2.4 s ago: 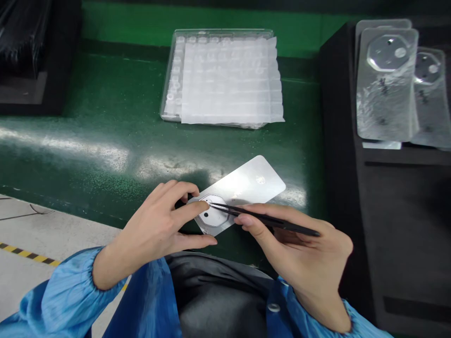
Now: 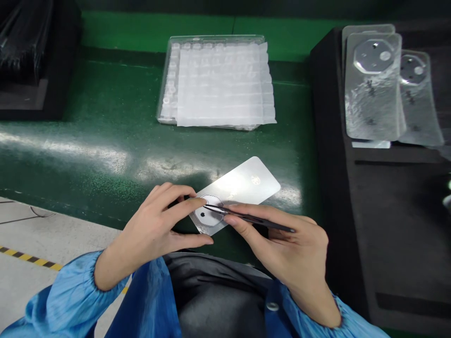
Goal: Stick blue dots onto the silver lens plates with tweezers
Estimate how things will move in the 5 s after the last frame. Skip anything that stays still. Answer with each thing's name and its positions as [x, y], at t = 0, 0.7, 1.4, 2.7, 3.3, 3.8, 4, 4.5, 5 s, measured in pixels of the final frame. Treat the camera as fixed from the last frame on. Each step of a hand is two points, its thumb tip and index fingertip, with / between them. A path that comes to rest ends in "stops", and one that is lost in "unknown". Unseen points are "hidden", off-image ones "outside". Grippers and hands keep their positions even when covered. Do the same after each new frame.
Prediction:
black tweezers: [250, 219] [253, 217] [250, 219] [249, 221] [254, 221] [253, 221] [253, 221] [255, 220] [261, 218]
right hand: [225, 213]/[225, 209] [227, 214]/[228, 205] [225, 213]/[226, 207] [227, 214]/[226, 211] [230, 214]/[228, 213] [229, 214]/[226, 212] [230, 214]/[227, 212] [233, 212]/[231, 210] [236, 212]/[240, 208]

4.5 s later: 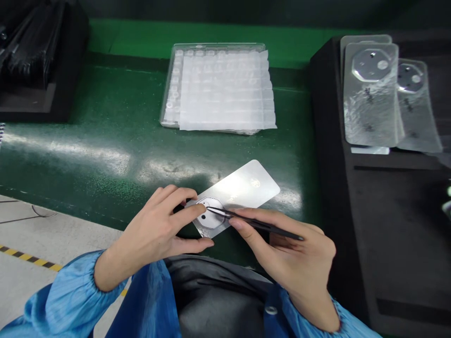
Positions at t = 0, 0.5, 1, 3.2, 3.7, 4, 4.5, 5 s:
black tweezers: [256, 223] [261, 221] [266, 223] hidden hidden hidden [295, 294] [311, 234]
silver lens plate: [233, 195] [234, 195] [232, 197] [221, 208] [221, 208] [221, 208] [221, 208] [223, 214]
small round white lens piece: hidden hidden hidden hidden hidden hidden [237, 252] [251, 251]
left hand: [209, 237]/[204, 211] [209, 236]/[203, 210] [208, 238]/[200, 215] [174, 108]/[171, 103] [154, 109]/[152, 128] [233, 194]/[233, 168] [241, 262]/[242, 246] [198, 223]/[195, 187]
right hand: [234, 215]/[232, 213] [237, 215]/[240, 211] [249, 213]/[247, 214] unknown

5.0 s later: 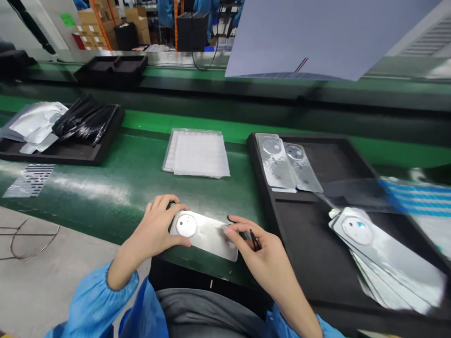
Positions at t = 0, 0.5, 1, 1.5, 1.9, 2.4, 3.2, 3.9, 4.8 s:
black tweezers: [254, 240] [264, 258] [266, 247] [251, 245] [250, 248] [250, 246] [259, 249] [256, 247] [256, 236]
silver lens plate: [206, 234] [206, 222] [224, 247] [218, 245] [215, 243] [217, 245] stops
small round white lens piece: [219, 251] [228, 249] [235, 244] [224, 240] [217, 240] [219, 238] [226, 233] [222, 224] [222, 225]
left hand: [188, 242]/[186, 212] [190, 210]/[181, 194] [212, 237]/[224, 237] [221, 243]/[229, 237] [224, 245]/[225, 234] [223, 245]/[226, 232] [216, 239]/[213, 241] [214, 239]/[210, 242] [216, 240]/[200, 225]
right hand: [227, 227]/[226, 234] [228, 243]/[227, 256] [236, 241]/[236, 255] [222, 237]/[216, 248] [220, 237]/[215, 247] [219, 238]/[216, 246] [230, 234]/[227, 239] [226, 227]/[221, 230] [221, 224]/[219, 227]

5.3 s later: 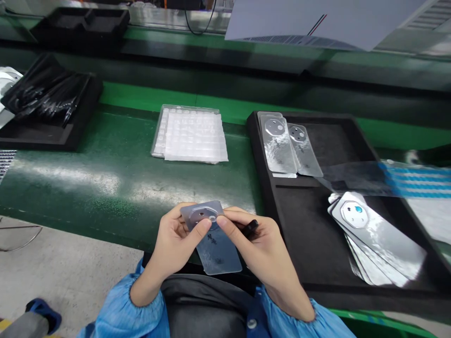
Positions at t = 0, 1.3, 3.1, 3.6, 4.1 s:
black tweezers: [250, 229] [257, 250] hidden hidden hidden
left hand: [214, 220]/[206, 213] [218, 237]/[218, 230] unknown
right hand: [215, 218]/[208, 224] [225, 233]/[220, 238] unknown

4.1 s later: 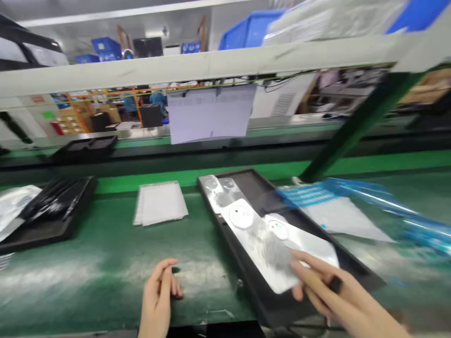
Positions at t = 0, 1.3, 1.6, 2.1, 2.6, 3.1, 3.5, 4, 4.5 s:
black tweezers: hidden hidden hidden [226, 326] [232, 305] [217, 294] [212, 298] [215, 299] [277, 293]
silver lens plate: [304, 243] [301, 236] [213, 272] [192, 289] [198, 295] [200, 298] [200, 300] [203, 300] [204, 304]
blue dot sticker: hidden [288, 221] [205, 252] hidden hidden hidden hidden hidden [197, 270]

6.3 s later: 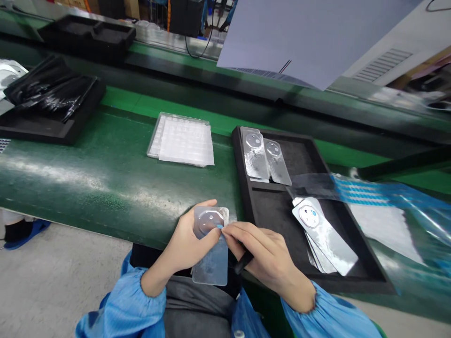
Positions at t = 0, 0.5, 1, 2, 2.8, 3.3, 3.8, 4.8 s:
black tweezers: [243, 263] hidden hidden [209, 137] [236, 174] [243, 217] [244, 217] [237, 223]
small round white lens piece: hidden hidden hidden hidden [213, 181] [221, 221] [218, 219] [211, 220]
left hand: [221, 231]/[215, 204] [227, 225]/[205, 196] [228, 224]/[206, 195] [219, 226]/[207, 195] [206, 216]/[198, 194] [221, 224]/[225, 218] [219, 222]/[220, 219] [217, 227]/[187, 186]

